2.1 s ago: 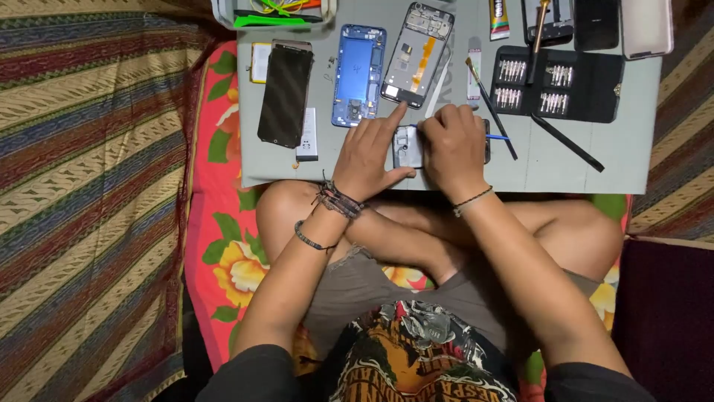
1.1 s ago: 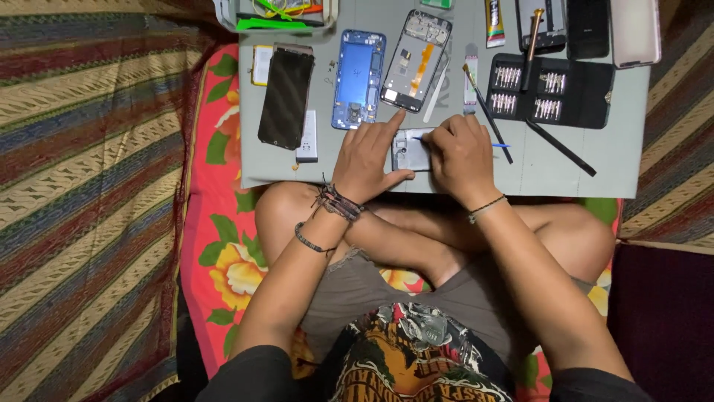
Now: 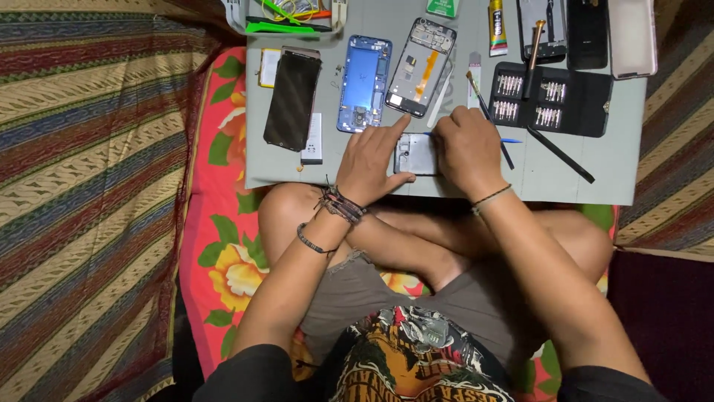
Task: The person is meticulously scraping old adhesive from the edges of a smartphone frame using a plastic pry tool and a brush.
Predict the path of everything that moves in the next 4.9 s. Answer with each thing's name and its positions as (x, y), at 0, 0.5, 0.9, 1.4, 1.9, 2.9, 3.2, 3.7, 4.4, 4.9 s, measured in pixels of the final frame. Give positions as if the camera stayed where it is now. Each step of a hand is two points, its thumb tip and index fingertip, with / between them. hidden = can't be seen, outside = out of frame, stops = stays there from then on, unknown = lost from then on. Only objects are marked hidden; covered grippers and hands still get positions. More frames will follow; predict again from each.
blue plastic pry tool: (475, 138) (462, 143) (458, 140) (456, 142) (459, 143) (447, 142) (456, 139) (453, 143) stops
right hand: (440, 132)/(443, 136) (424, 132)/(431, 142) (420, 131)/(426, 142) (423, 135)/(428, 144) (430, 140)/(428, 142) (417, 139)/(418, 142) (423, 137)/(424, 140) (422, 139)/(420, 144) (422, 137)/(415, 137) (419, 139)/(414, 142)

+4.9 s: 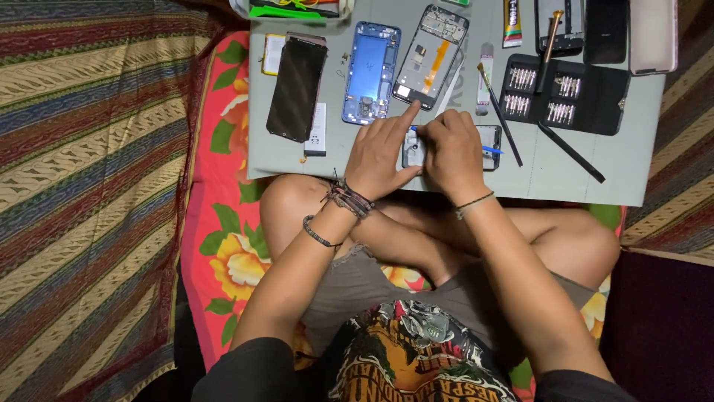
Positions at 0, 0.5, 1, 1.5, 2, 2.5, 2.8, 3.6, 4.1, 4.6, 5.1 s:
blue plastic pry tool: (457, 140) (466, 138) (460, 143) (457, 149) (476, 148) (484, 129) (479, 129) (475, 133) (473, 134) (465, 138) (464, 135)
right hand: (426, 132)/(421, 135) (439, 132)/(430, 131) (426, 142)/(421, 145) (427, 138)/(422, 134) (446, 138)/(442, 135) (444, 131)/(446, 128) (439, 131)/(444, 129) (439, 132)/(441, 130) (438, 135)/(437, 131) (431, 137)/(430, 132) (430, 133)/(428, 129)

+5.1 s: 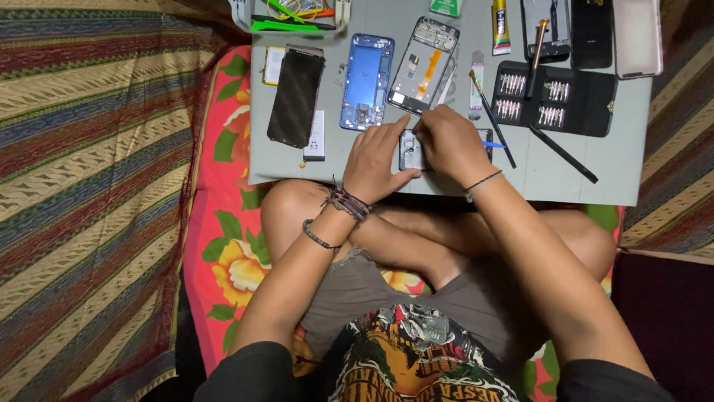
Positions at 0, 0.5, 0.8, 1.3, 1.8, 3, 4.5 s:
left hand: (419, 172)/(409, 117) (420, 169)/(406, 148) stops

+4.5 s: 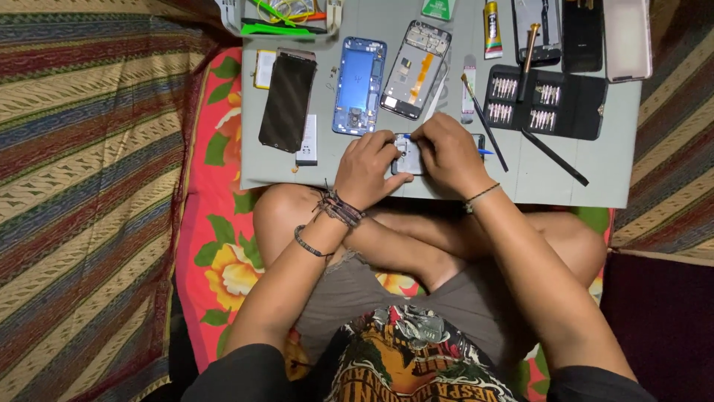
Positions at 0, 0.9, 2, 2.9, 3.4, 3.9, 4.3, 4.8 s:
blue plastic pry tool: (451, 144) (451, 146) (444, 156) (445, 160) (441, 160) (440, 157) (474, 158) (481, 140)
left hand: (410, 175)/(397, 157) (411, 175)/(397, 157) (414, 174)/(397, 158) (411, 174)/(397, 158) (412, 175)/(395, 160) (413, 176)/(396, 160) (405, 162)/(397, 150) (404, 154)/(393, 147)
right hand: (420, 143)/(417, 140) (422, 147)/(417, 144) (421, 148)/(414, 146) (421, 147)/(416, 146) (419, 148)/(412, 145) (419, 143)/(414, 136) (454, 147)/(449, 139) (449, 130)/(450, 125)

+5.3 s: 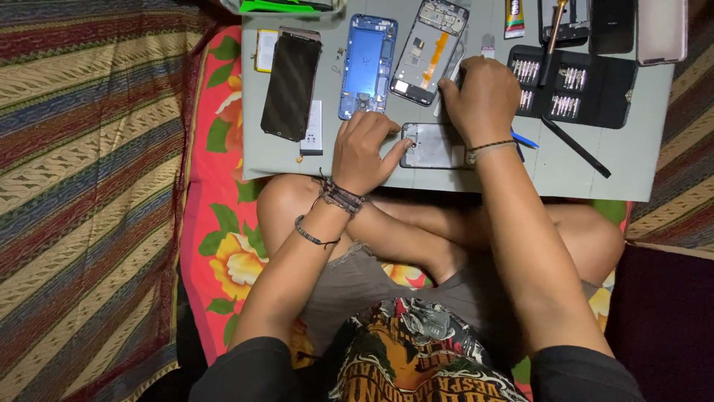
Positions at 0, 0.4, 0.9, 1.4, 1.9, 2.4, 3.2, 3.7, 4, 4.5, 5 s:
blue plastic pry tool: (495, 125) (495, 127) (488, 135) (490, 153) (492, 155) (488, 156) (493, 157) (493, 157) (496, 149) stops
curved metal tweezers: (448, 85) (462, 82) (462, 83) (434, 121) (413, 152) (422, 163) (437, 149) (432, 154) (428, 160) stops
left hand: (408, 139)/(396, 131) (407, 138)/(397, 133) (406, 138)/(397, 129) (409, 139)/(408, 128) (392, 129)/(401, 133) (363, 114)/(378, 121) (414, 147)/(409, 134) (418, 174)/(407, 124) (419, 180)/(404, 128) (410, 178)/(401, 131) (416, 177)/(403, 129)
right hand: (448, 83)/(467, 78) (468, 87)/(473, 72) (469, 94)/(466, 72) (440, 128)/(438, 107) (411, 154)/(404, 142) (427, 163)/(420, 156) (443, 153)/(442, 146) (431, 157)/(436, 156) (422, 160)/(432, 166) stops

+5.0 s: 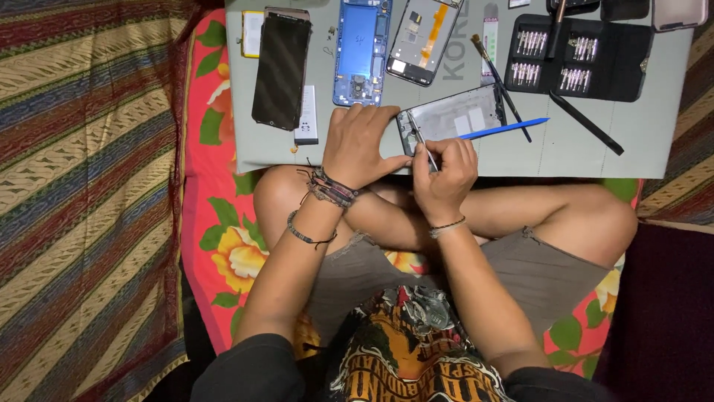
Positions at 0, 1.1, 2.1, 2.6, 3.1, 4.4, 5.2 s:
curved metal tweezers: (424, 144) (439, 137) (430, 143) (424, 144) (418, 147) (417, 144) (423, 145)
left hand: (414, 160)/(399, 109) (414, 161)/(399, 113) (393, 122)/(388, 101) (410, 156)/(398, 111) (411, 162)/(399, 112) (411, 158)/(398, 112) (413, 157)/(401, 111)
right hand: (419, 143)/(426, 150) (436, 138)/(442, 141) (426, 144)/(433, 146) (420, 142)/(428, 148) (416, 145)/(422, 152) (414, 145)/(420, 153) (420, 144)/(425, 149)

